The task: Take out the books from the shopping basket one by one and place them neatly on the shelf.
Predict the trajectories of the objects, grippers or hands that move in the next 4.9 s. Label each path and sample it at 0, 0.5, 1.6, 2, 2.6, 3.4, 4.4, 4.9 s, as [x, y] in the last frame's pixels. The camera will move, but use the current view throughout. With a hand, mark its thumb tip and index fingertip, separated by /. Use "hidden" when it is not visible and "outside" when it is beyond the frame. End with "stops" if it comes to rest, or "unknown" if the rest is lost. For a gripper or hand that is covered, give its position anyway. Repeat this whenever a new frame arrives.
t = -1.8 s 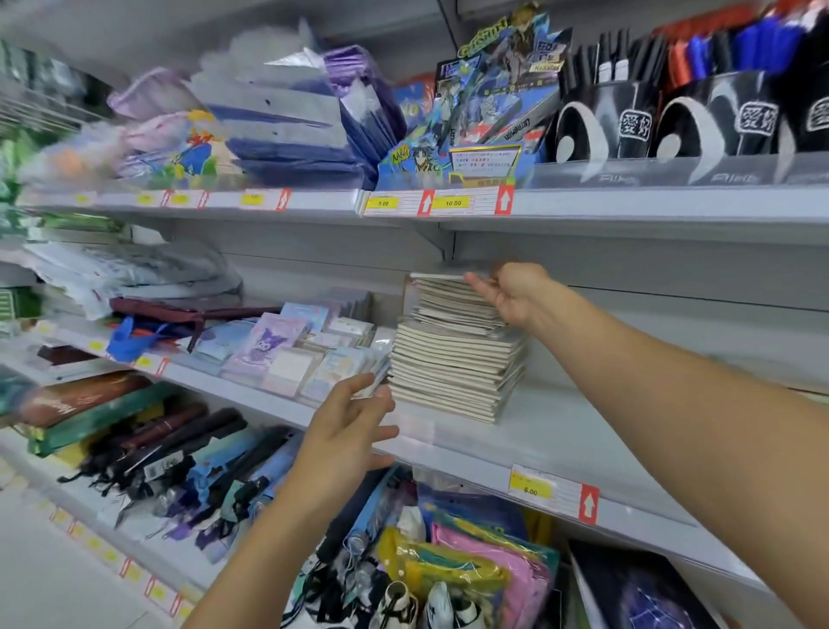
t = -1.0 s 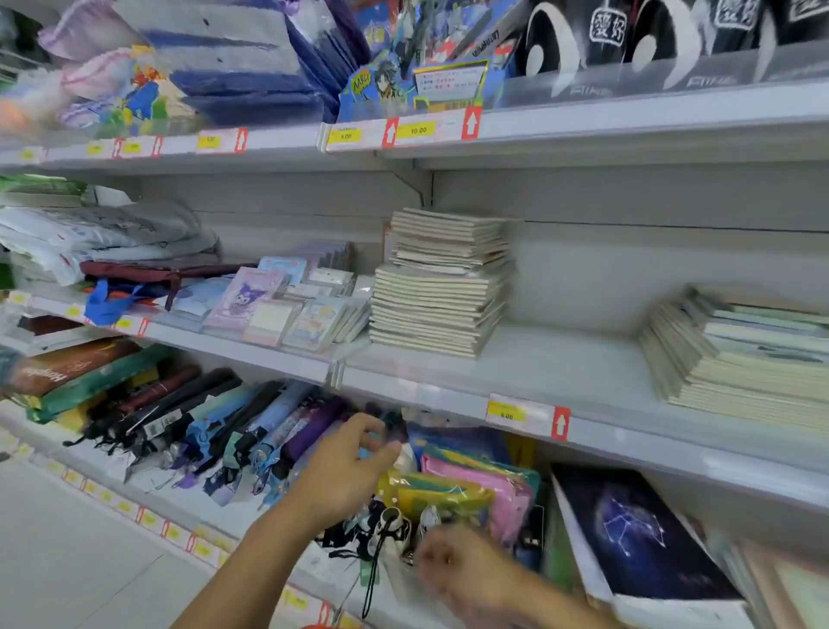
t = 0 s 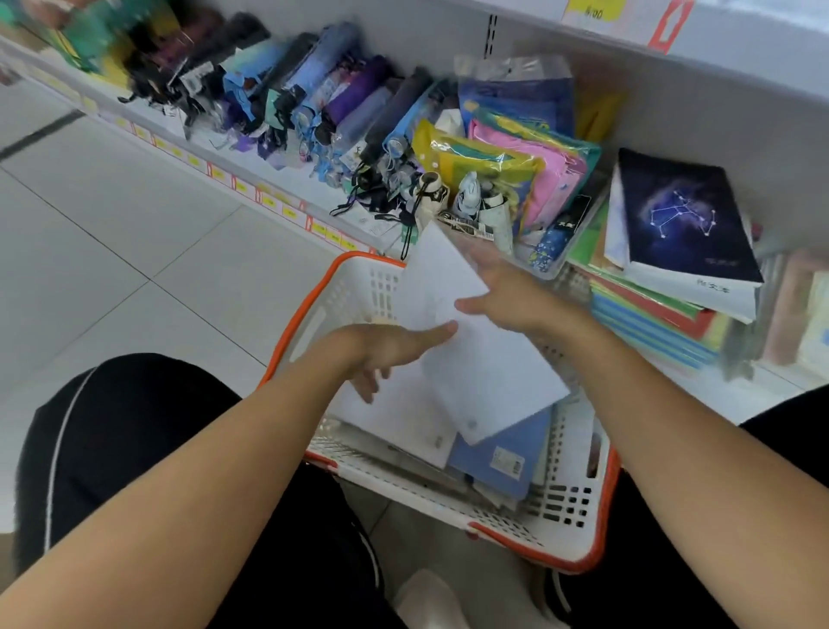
white notebook with watercolor house cover: [473, 337] [365, 303] [332, 120] outside outside outside hidden hidden
pale blue notebook with lake cover: [395, 412] [395, 412] [425, 186] outside outside outside hidden hidden
blue and yellow astronaut notebook: [505, 454] [505, 454] [505, 454] [505, 454] hidden hidden [464, 420] [453, 367]
left hand: [460, 320]/[415, 354] [350, 284]/[367, 285] [344, 156]/[397, 157] outside outside outside [419, 277]/[406, 266] [415, 302]/[356, 315]
right hand: [456, 305]/[452, 277] [439, 337]/[453, 320] [424, 213]/[387, 220] outside outside outside [452, 410]/[474, 378] [434, 319]/[442, 314]

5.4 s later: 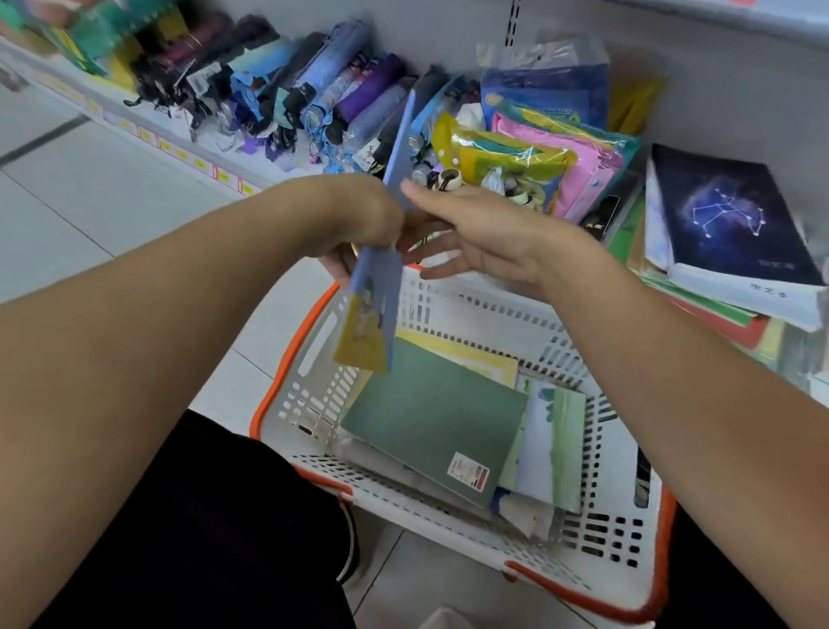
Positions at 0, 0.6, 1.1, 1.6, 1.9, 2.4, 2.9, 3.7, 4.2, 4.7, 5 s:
blue and yellow astronaut notebook: [381, 259] [298, 261] [288, 230] hidden hidden hidden hidden hidden hidden hidden hidden
green and white Dream University notebook: [434, 418] [429, 422] [384, 231] [408, 85] outside hidden outside outside outside hidden hidden
yellow cartoon girl notebook: [460, 354] [460, 354] [460, 354] [460, 354] [460, 354] [460, 354] [460, 354] [460, 354] [460, 354] [431, 394] [422, 396]
left hand: [378, 242]/[370, 254] [330, 189]/[317, 200] [322, 198]/[325, 203] outside/[391, 50] outside outside outside outside outside [394, 270]/[379, 252] unknown
right hand: [399, 192]/[395, 237] [455, 414]/[475, 391] [385, 197]/[408, 196] [349, 85]/[361, 108] [437, 20]/[471, 61] outside outside outside outside [468, 417]/[488, 342] [465, 432]/[500, 362]

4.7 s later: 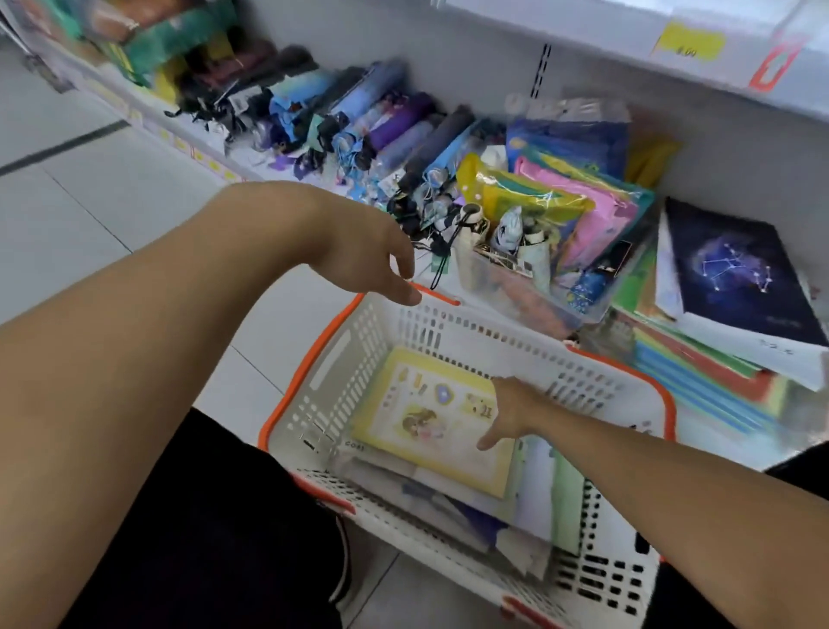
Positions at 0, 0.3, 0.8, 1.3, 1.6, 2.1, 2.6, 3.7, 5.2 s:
yellow cartoon girl notebook: [437, 419] [423, 420] [422, 390] [387, 174] [373, 126] [352, 259] [334, 295] [316, 183] [327, 147]
notebook with green meadow landscape cover: [547, 493] [547, 493] [547, 493] [547, 493] [547, 493] [547, 493] [494, 474] [483, 269] [490, 200]
right hand: [471, 445]/[495, 372] [467, 461]/[505, 393] [467, 329]/[477, 333] [492, 172]/[494, 179] [438, 237]/[438, 212] [449, 298]/[449, 335] [488, 469]/[520, 407] [526, 253]/[517, 246] [525, 167]/[513, 159]

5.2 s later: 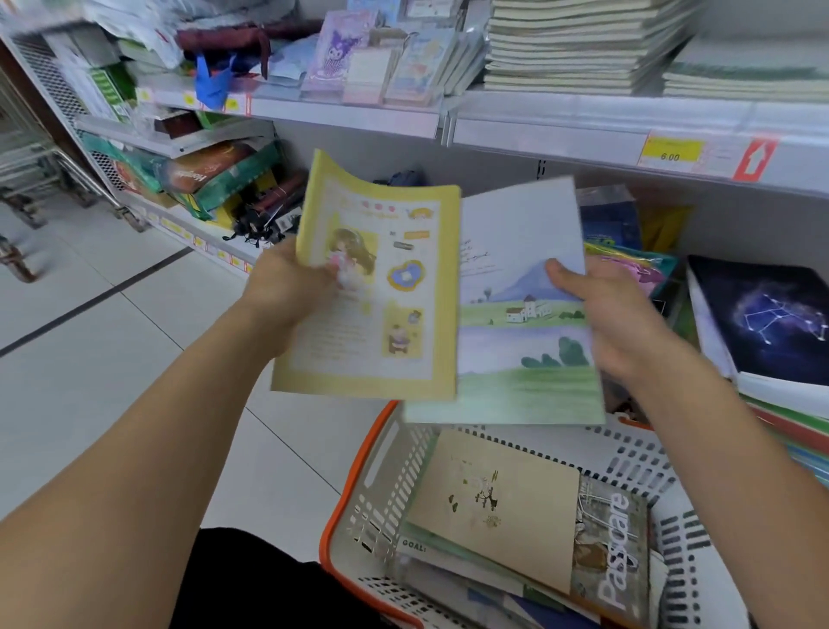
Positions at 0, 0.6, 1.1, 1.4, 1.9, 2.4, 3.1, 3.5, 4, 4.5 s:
yellow cartoon girl notebook: [376, 285] [364, 251] [553, 63] outside outside [788, 86] hidden hidden hidden hidden
notebook with green meadow landscape cover: [518, 309] [459, 288] [574, 132] [808, 12] outside [767, 66] [767, 56] stops
beige notebook with small plant drawing: [496, 506] [496, 506] [496, 506] [496, 506] [496, 506] [496, 506] [496, 506] [489, 504] [482, 523] [489, 410]
left hand: [336, 257]/[336, 250] [364, 207]/[408, 243] [494, 95]/[503, 96] outside/[695, 34] outside [687, 88]/[678, 65] [515, 343]/[508, 345] [472, 411]/[461, 395] [480, 429]/[462, 410] [477, 381]/[367, 439]
right hand: [544, 266]/[532, 259] [529, 254]/[533, 238] [670, 79]/[665, 55] outside outside outside [541, 353]/[545, 355] [541, 559]/[565, 472] [539, 555]/[564, 503] [552, 407]/[527, 387]

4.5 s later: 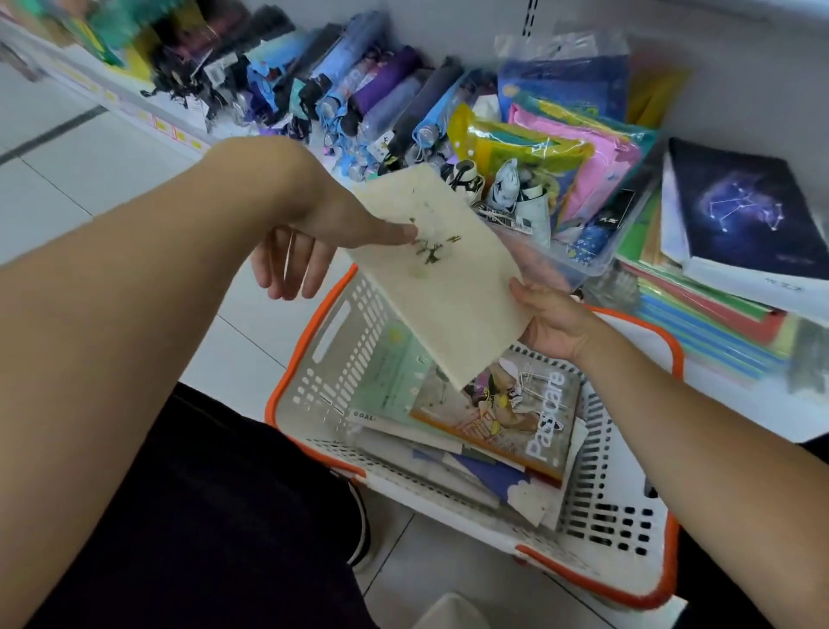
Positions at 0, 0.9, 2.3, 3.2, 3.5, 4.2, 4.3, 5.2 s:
beige notebook with small plant drawing: [438, 270] [361, 236] [334, 158] outside outside outside outside hidden
Passcare illustrated notebook with orange spine: [503, 409] [491, 404] [465, 187] hidden outside outside outside hidden
mint green cartoon notebook: [392, 374] [392, 374] [392, 374] hidden hidden hidden hidden [429, 385]
left hand: [426, 236]/[304, 300] [362, 208]/[343, 226] [328, 134]/[318, 138] outside outside outside outside [399, 249]/[386, 245]
right hand: [506, 284]/[483, 264] [505, 427]/[557, 369] [497, 229]/[486, 220] outside outside outside outside [464, 413]/[497, 347]

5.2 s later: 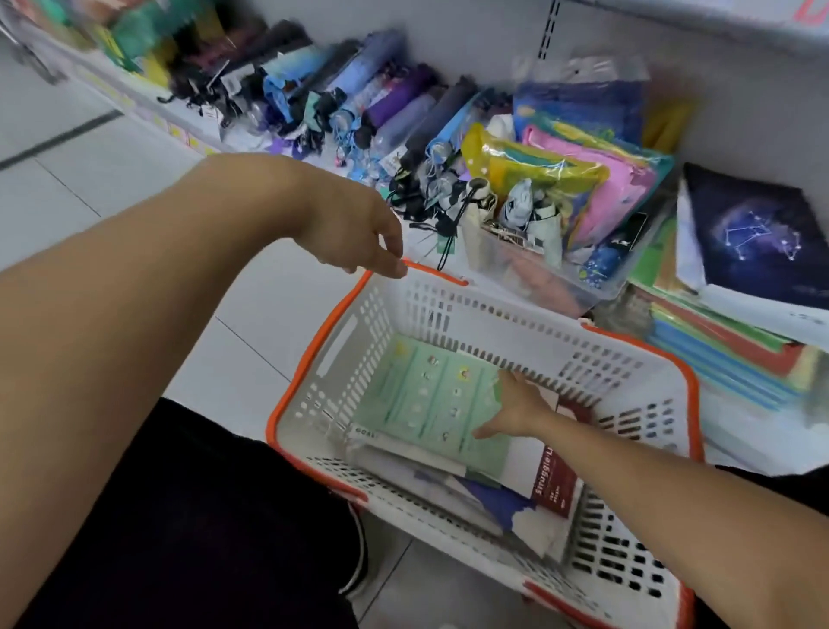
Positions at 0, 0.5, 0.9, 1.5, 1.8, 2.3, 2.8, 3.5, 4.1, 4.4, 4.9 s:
mint green cartoon notebook: [434, 405] [436, 430] [461, 395] [431, 207] [355, 270] [345, 263] [293, 232] [454, 215] outside outside outside
red and white Dream University notebook: [544, 467] [544, 467] [544, 467] [544, 467] [501, 431] [504, 452] [470, 317] hidden hidden hidden hidden
left hand: [413, 269]/[399, 263] [407, 271]/[394, 271] [393, 277]/[368, 282] [426, 239]/[431, 236] [363, 248]/[342, 247] [358, 242]/[343, 237] [303, 215]/[284, 217] outside/[431, 12] outside outside outside
right hand: [469, 435]/[504, 367] [485, 418]/[511, 414] [510, 369]/[493, 355] [473, 302]/[457, 281] [503, 454]/[532, 387] [530, 420]/[548, 405] [525, 312]/[526, 309] [554, 104]/[557, 54] outside outside outside

